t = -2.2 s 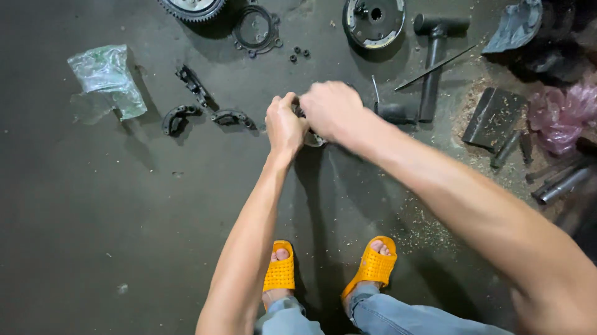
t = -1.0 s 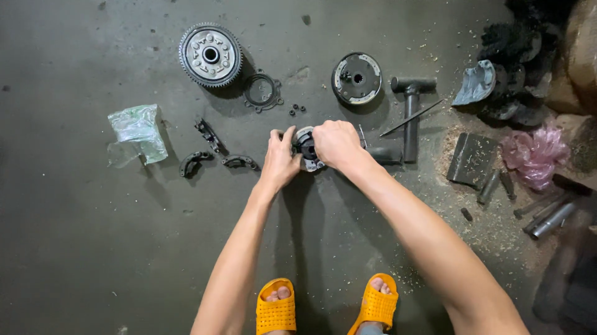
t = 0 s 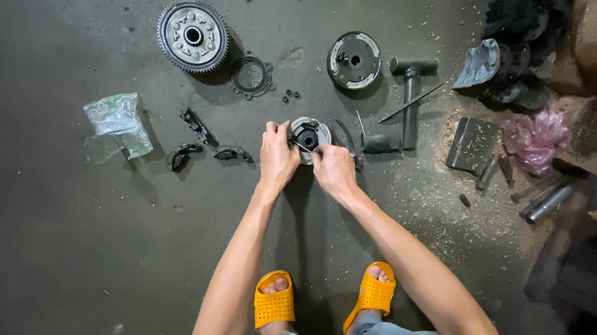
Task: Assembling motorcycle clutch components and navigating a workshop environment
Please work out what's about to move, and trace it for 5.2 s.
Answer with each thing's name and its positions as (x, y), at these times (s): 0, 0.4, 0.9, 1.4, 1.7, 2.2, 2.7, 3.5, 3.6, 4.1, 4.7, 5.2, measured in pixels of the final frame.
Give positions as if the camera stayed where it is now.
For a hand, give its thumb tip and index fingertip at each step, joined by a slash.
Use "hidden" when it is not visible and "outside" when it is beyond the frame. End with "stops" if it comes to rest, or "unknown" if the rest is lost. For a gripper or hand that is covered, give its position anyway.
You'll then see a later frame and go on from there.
thin metal hook tool: (306, 149) (305, 151) (304, 147) (317, 161) (325, 170) (344, 192) stops
metal pliers: (349, 144) (349, 144) (349, 144) (349, 144) (349, 144) (342, 152) (332, 123) (319, 131) (319, 131) (323, 131) (332, 113) (321, 123)
round centrifugal clutch assembly: (309, 140) (310, 139) (309, 137) (311, 147) (304, 141) (299, 132) (297, 130) (298, 130) (302, 134) (301, 129) stops
left hand: (294, 148)/(289, 123) (295, 148)/(288, 124) (295, 146)/(290, 127) (292, 139)/(289, 131) (290, 138)/(287, 127) (314, 158)/(280, 114) (309, 154)/(281, 111) (308, 154)/(284, 111) (302, 157)/(290, 114) (312, 152)/(282, 111) (304, 160)/(284, 110) (310, 155)/(280, 111)
right hand: (315, 155)/(313, 156) (313, 157)/(309, 159) (312, 153)/(308, 157) (298, 123)/(300, 121) (336, 173)/(336, 161) (337, 158)/(349, 156) (328, 116)/(323, 118) (313, 123)/(309, 126) (314, 123)/(312, 128) (318, 123)/(311, 123) (330, 108)/(319, 107) (317, 117)/(311, 118)

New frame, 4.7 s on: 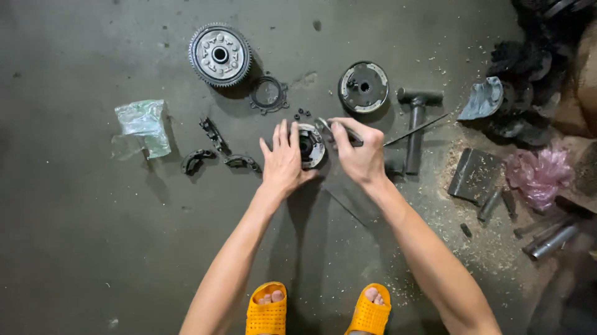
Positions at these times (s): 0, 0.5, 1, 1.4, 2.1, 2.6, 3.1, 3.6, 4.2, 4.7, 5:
metal pliers: (340, 132) (329, 141) (353, 170) stops
curved black clutch shoe: (243, 162) (243, 162) (243, 162) (243, 162) (243, 162) (243, 162) (243, 162) (243, 162) (237, 164) (222, 167) (229, 161)
black ring plate with tabs: (268, 94) (268, 94) (268, 94) (272, 94) (287, 102) (266, 124) (278, 180) stops
dark metal ring plates: (266, 92) (266, 92) (266, 92) (269, 93) (284, 99) (260, 126) (226, 155) (253, 168) (229, 200) stops
left hand: (309, 174)/(295, 126) (316, 170)/(291, 127) (276, 148)/(272, 134) (265, 106)/(263, 103) (277, 98)/(274, 87) (243, 129)/(239, 119) (211, 163)/(206, 156) (235, 171)/(243, 166) (198, 179)/(181, 165) (203, 167)/(199, 153) (205, 128)/(212, 122)
right hand: (337, 127)/(327, 125) (325, 134)/(319, 135) (349, 188)/(354, 169) (335, 245)/(332, 232) (338, 241)/(337, 230) (328, 177)/(329, 163) (287, 169)/(288, 165) (267, 178)/(259, 170) (239, 170)/(238, 151) (230, 163)/(226, 154) (234, 169)/(227, 148)

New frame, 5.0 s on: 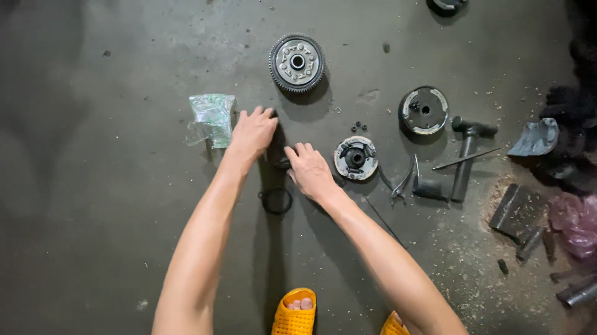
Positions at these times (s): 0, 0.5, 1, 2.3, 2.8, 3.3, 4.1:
curved black clutch shoe: (269, 166) (287, 166) (281, 162) outside hidden hidden hidden
curved black clutch shoe: (274, 130) (273, 146) (280, 158) outside hidden hidden hidden
curved black clutch shoe: (286, 163) (325, 144) (286, 157) outside hidden hidden hidden
left hand: (268, 129)/(274, 124) (274, 155)/(267, 150) (283, 173)/(278, 146) unknown
right hand: (291, 171)/(289, 150) (310, 148)/(313, 133) (294, 172)/(287, 147) (578, 116)/outside outside (580, 140)/(586, 124) (289, 201)/(295, 188)

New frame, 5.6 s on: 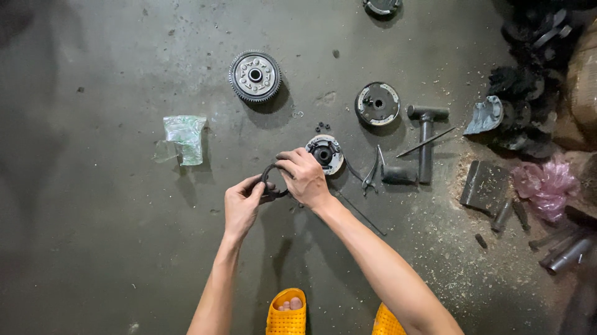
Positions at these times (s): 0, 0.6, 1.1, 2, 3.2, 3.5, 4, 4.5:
black ring plate with tabs: (299, 188) (299, 188) (299, 188) (302, 187) (298, 191) (294, 178) (275, 186) (275, 181)
dark metal ring plates: (276, 181) (278, 187) (262, 185) (257, 184) (253, 186) (256, 177) (264, 178) (274, 180)
left hand: (263, 184)/(267, 177) (265, 191)/(267, 183) (245, 191)/(248, 186) (250, 192)/(242, 188) (242, 193)/(235, 189) (243, 188)/(239, 182) (253, 189)/(248, 185) (263, 189)/(266, 189)
right hand: (279, 165)/(277, 166) (286, 177)/(290, 171) (284, 177)/(284, 175) (300, 200)/(307, 194) (305, 187)/(296, 179) (300, 184)/(291, 178) (275, 186)/(278, 180) (286, 184)/(285, 181)

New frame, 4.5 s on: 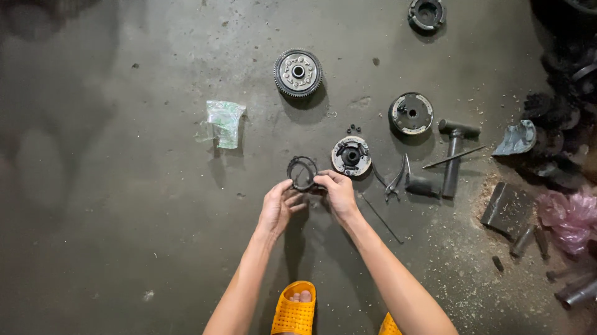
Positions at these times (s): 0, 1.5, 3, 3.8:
black ring plate with tabs: (302, 174) (254, 183) hidden hidden
dark metal ring plates: (301, 173) (250, 185) hidden hidden
clear greenish plastic bag: (223, 124) (338, 150) outside outside
left hand: (292, 180)/(293, 180) (255, 204)/(228, 185) unknown
right hand: (314, 178)/(313, 174) (342, 175)/(342, 156) outside outside

